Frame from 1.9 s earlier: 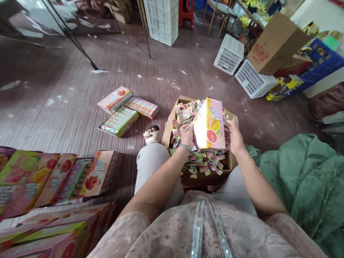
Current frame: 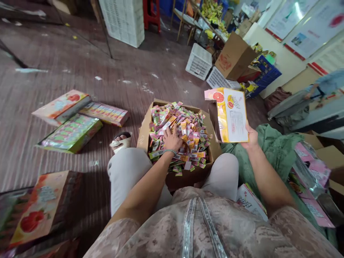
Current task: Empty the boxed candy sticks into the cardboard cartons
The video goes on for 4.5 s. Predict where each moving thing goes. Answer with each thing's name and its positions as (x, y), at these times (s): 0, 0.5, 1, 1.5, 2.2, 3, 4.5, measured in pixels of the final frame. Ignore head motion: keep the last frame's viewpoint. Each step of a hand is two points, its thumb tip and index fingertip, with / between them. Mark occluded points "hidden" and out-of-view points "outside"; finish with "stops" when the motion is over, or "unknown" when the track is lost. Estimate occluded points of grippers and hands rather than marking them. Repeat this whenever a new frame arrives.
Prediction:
pink and yellow grapefruit candy box: (228, 115) (265, 155) hidden hidden hidden hidden hidden
brown cardboard carton with red print: (178, 142) (178, 142) (178, 142) (178, 142) (178, 142) (185, 138) (189, 129)
left hand: (179, 138)/(175, 126) (184, 136)/(175, 125) (181, 145)/(176, 135) (179, 132)/(175, 121) (174, 140)/(165, 134) (158, 163)/(152, 157) (147, 146)/(154, 156)
right hand: (244, 122)/(234, 116) (299, 165)/(274, 167) unknown

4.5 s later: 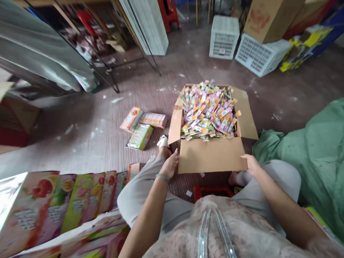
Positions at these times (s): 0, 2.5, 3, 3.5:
brown cardboard carton with red print: (211, 125) (206, 137) (204, 136) (203, 137)
left hand: (175, 146)/(183, 154) (172, 116)/(164, 114) (181, 117)/(169, 113) (183, 114)/(170, 111)
right hand: (239, 153)/(240, 157) (188, 97)/(189, 100) (189, 112)/(185, 108) (254, 115)/(247, 123)

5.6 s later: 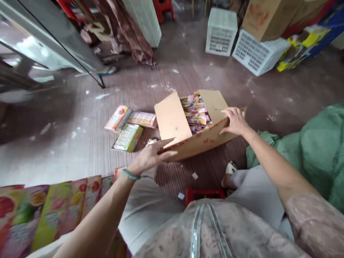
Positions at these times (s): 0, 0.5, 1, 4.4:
brown cardboard carton with red print: (196, 128) (193, 118) (198, 123) (206, 115)
left hand: (169, 143)/(167, 132) (176, 128)/(163, 119) (175, 129)/(158, 124) (189, 141)/(173, 149)
right hand: (218, 130)/(221, 110) (216, 116)/(222, 111) (210, 132)/(213, 123) (220, 90)/(225, 93)

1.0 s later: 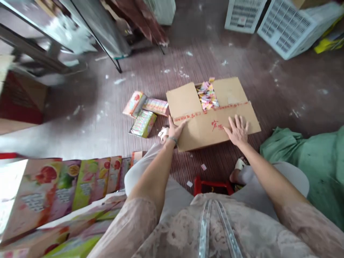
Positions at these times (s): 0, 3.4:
brown cardboard carton with red print: (211, 115) (220, 106)
left hand: (187, 120)/(171, 113) (201, 134)/(184, 140)
right hand: (224, 126)/(228, 116) (239, 78)/(244, 82)

